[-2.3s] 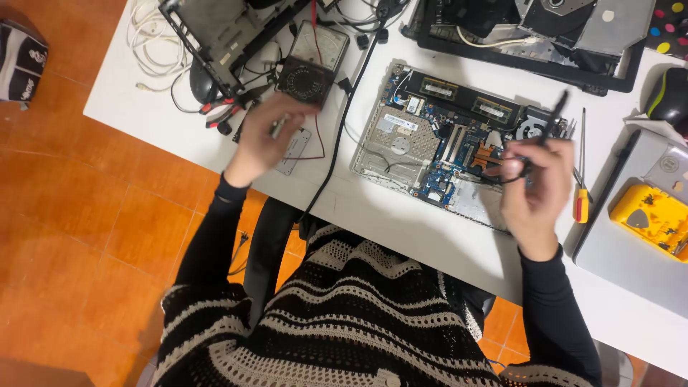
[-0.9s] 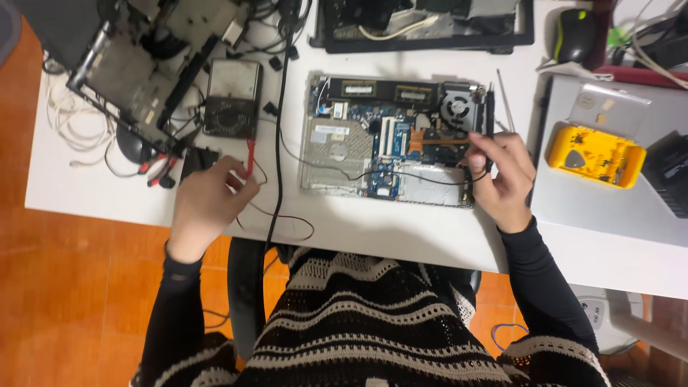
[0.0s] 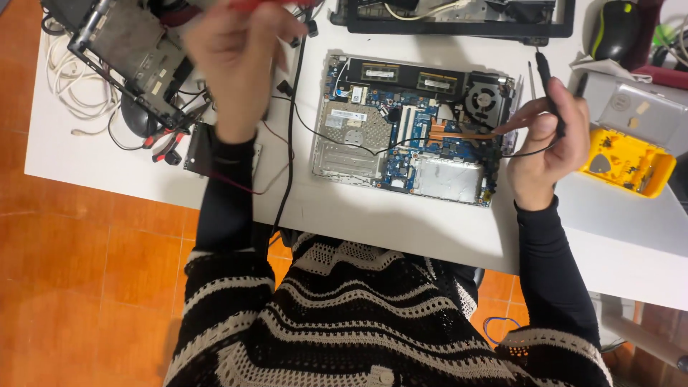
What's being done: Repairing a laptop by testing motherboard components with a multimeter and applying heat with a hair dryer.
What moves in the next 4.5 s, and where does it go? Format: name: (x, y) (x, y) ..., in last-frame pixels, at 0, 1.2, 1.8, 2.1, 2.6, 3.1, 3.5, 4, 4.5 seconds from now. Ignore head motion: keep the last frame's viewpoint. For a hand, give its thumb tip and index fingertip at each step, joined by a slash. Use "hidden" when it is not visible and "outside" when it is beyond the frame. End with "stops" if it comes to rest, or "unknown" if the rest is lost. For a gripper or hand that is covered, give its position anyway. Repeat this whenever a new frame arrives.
red multimeter probe: (256, 4) (401, 61) (412, 58) (412, 59) stops
black multimeter probe: (549, 90) (487, 88) (487, 87) (485, 87) (484, 87) (478, 90) (481, 89) stops
left hand: (270, 8)/outside (403, 58)/(403, 53) (414, 53)/(414, 51) (415, 56)/(415, 53) (415, 58)/(415, 57) stops
right hand: (545, 121)/(552, 82) (486, 84)/(479, 80) (481, 85)/(474, 81) (478, 85)/(472, 81) (476, 85)/(471, 80) (474, 88)/(468, 84) (479, 87)/(472, 85) (481, 86)/(473, 88) (486, 84)/(477, 86)

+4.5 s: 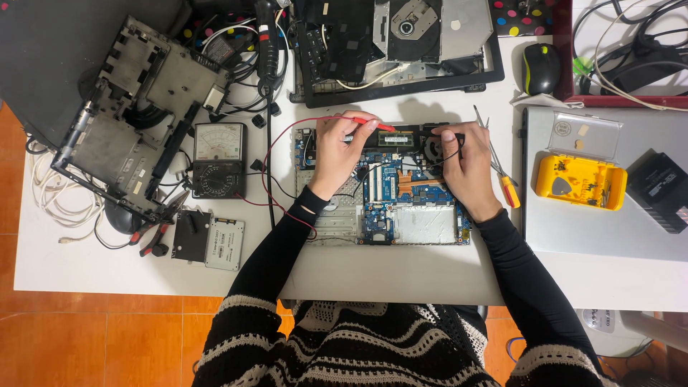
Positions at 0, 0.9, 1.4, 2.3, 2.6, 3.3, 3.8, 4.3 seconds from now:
red multimeter probe: (373, 124) (375, 124) (374, 123) (367, 120) (367, 120) (367, 121) (379, 114) (397, 109)
left hand: (376, 122)/(375, 119) (375, 122)/(375, 117) (377, 122)/(375, 118) (370, 118)/(366, 113) (370, 117)/(367, 113) (372, 119)/(368, 115) (384, 112)/(379, 113) (403, 116)/(398, 115)

